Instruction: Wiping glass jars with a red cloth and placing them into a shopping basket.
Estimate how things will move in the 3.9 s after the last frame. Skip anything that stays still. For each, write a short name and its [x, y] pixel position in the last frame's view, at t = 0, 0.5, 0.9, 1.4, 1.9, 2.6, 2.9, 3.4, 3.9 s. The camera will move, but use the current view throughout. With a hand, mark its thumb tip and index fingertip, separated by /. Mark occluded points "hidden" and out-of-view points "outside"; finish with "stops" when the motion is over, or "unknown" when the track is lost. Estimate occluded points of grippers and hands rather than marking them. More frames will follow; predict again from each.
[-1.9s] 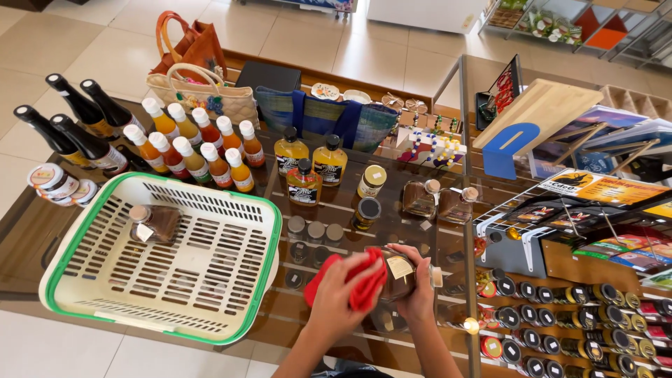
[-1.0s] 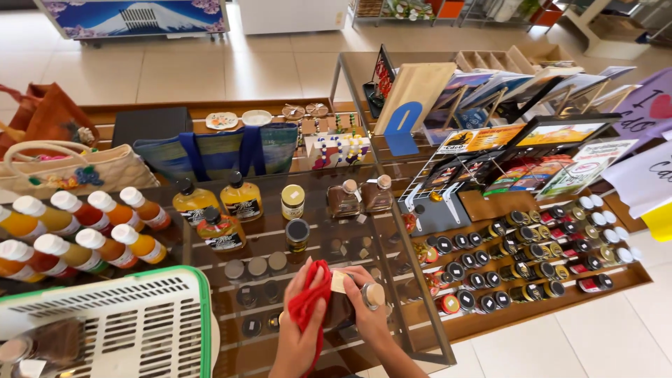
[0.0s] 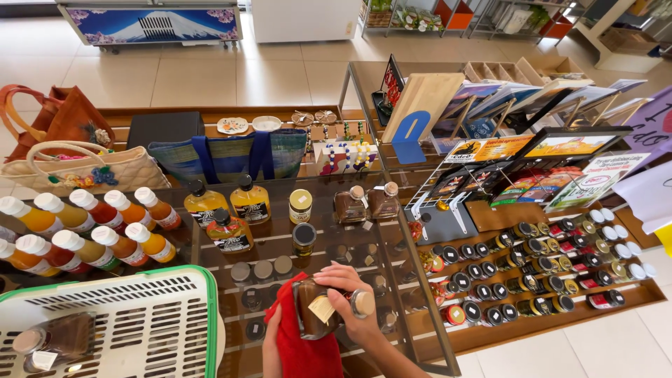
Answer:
red cloth: [302, 344] [306, 318] [289, 335] [282, 334] [306, 307] [292, 334] [318, 347] [344, 366] [293, 363]
square brown glass jar with cork: [321, 308] [310, 339] [322, 321] [321, 360] [315, 325] [323, 299] [336, 308] [328, 314] [231, 296]
left hand: [277, 304]/[303, 286] [280, 306]/[308, 288] [276, 320]/[293, 290] [289, 320]/[312, 309] [285, 268]/[303, 279] [299, 311]/[291, 282] [292, 292]/[301, 264] [312, 302]/[329, 288] [279, 316]/[302, 315]
right hand: [329, 294]/[318, 282] [315, 328]/[300, 316] [330, 307]/[315, 293] [321, 343]/[312, 299] [330, 310]/[315, 275] [327, 278]/[317, 266] [337, 294]/[328, 280] [333, 296]/[321, 288] [243, 270]/[234, 260]

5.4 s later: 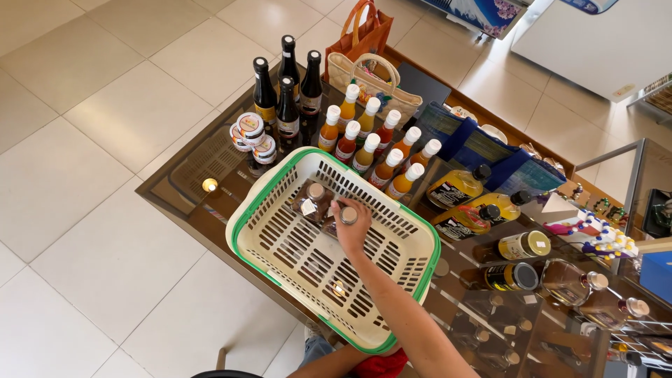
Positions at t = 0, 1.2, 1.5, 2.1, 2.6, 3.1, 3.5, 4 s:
red cloth: hidden [398, 376] [397, 369] [390, 350] [462, 360] [458, 365] outside outside
square brown glass jar with cork: [340, 218] [340, 235] stops
square brown glass jar with cork: [569, 282] [569, 282] [569, 282] [562, 296] [555, 293] [556, 295] [557, 317] outside
right hand: [332, 205]/[340, 200] [565, 332]/[604, 327] [560, 292]/[605, 294] [568, 279]/[587, 277] [550, 275]/[566, 270] [564, 278]/[565, 273] [574, 301]/[571, 296] outside

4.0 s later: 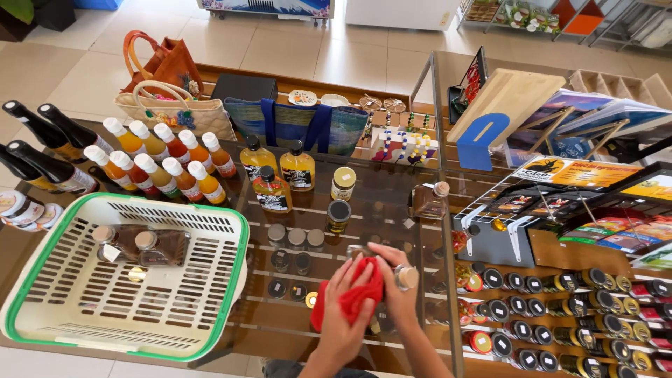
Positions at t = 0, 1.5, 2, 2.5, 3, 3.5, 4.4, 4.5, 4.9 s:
red cloth: [352, 295] [308, 315] [291, 298] [321, 300] [258, 275] [236, 274] [289, 327] [287, 329] [293, 329]
square brown glass jar with cork: [376, 271] [290, 286] [323, 254] [312, 252] [313, 273] [314, 309] [284, 286] [280, 286] [253, 286]
left hand: [361, 294]/[357, 264] [280, 247]/[312, 242] [280, 283]/[295, 258] [308, 294]/[319, 275] [259, 249]/[284, 226] [282, 297]/[301, 282] [261, 263]/[299, 264] [259, 267]/[293, 268] [255, 279]/[284, 271]
right hand: [380, 261]/[375, 247] [300, 278]/[288, 261] [330, 240]/[323, 226] [330, 239]/[321, 222] [336, 258]/[322, 242] [328, 257]/[304, 253] [280, 277]/[270, 268] [271, 281]/[260, 271] [246, 279]/[234, 271]

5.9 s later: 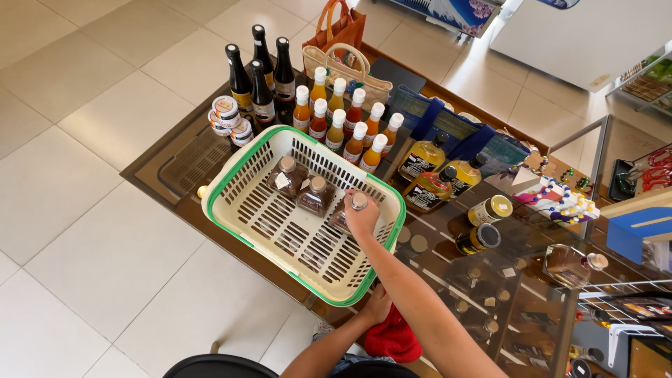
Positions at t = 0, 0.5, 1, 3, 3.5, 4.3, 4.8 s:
red cloth: [394, 336] [388, 339] [386, 343] hidden hidden [387, 301] [501, 308]
square brown glass jar with cork and tag: [570, 266] [570, 266] [570, 266] [569, 277] [577, 274] [538, 327] [517, 333]
right hand: [348, 197]/[348, 195] [341, 198]/[342, 195] [335, 200]/[338, 195] [558, 264]/[571, 260] [572, 263]/[570, 255] [553, 316]/[540, 300] [511, 313]/[519, 289]

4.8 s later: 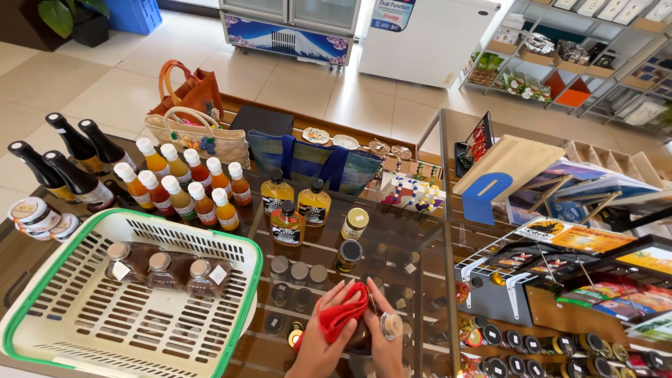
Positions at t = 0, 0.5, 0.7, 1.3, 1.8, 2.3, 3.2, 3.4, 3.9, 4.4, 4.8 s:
red cloth: [342, 311] [334, 325] [321, 333] [320, 362] [309, 376] outside [322, 300] [305, 314] [336, 355] [318, 359] outside
square brown glass jar with cork and tag: [370, 328] [369, 326] [360, 336] [342, 339] [332, 345] [341, 343] [360, 316] [376, 307] [363, 309] [328, 335] [341, 340]
left hand: [354, 322]/[354, 293] [345, 335]/[352, 301] [324, 318]/[346, 300] [310, 301]/[341, 305] [319, 312]/[339, 320] [325, 302]/[347, 309] [334, 304]/[326, 266] [354, 313]/[346, 270] [316, 326]/[338, 303] [320, 285]/[358, 287] [330, 320]/[358, 328]
right hand: [365, 309]/[368, 282] [366, 307]/[367, 282] [362, 316]/[367, 289] [350, 325]/[342, 311] [321, 361]/[329, 292] [343, 327]/[335, 333] [366, 293]/[358, 288] [371, 288]/[365, 279] [383, 292]/[373, 285] [338, 321]/[328, 319] [341, 335]/[332, 334]

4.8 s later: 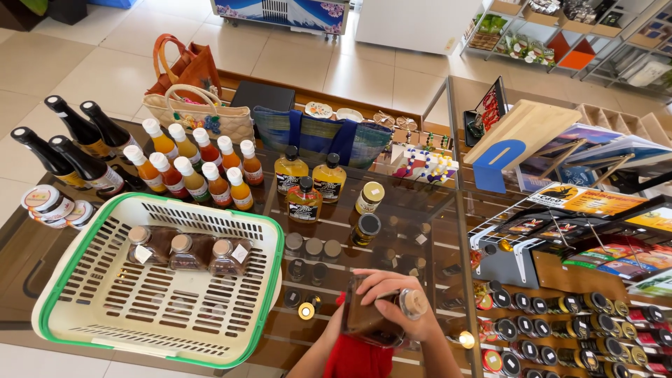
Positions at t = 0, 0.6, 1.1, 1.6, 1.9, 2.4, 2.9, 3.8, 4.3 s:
red cloth: [355, 352] [354, 311] [335, 312] [349, 357] [338, 355] [316, 363] [311, 355] [303, 358] [310, 369]
square brown glass jar with cork and tag: [376, 313] [391, 319] [385, 327] [372, 315] [367, 294] [282, 295] [209, 295] [175, 290] [172, 294]
left hand: [354, 295]/[382, 301] [366, 306]/[364, 280] [360, 266]/[374, 268] [353, 287]/[373, 287] [347, 296]/[378, 325] [325, 306]/[324, 294] [318, 313]/[321, 304] [313, 312]/[310, 292] [322, 313]/[322, 298]
right hand: [377, 308]/[367, 308] [383, 302]/[378, 299] [393, 319]/[380, 317] [383, 298]/[370, 296] [363, 287]/[356, 286] [276, 268]/[271, 271] [188, 285]/[191, 287] [156, 287]/[159, 276] [160, 306]/[160, 253]

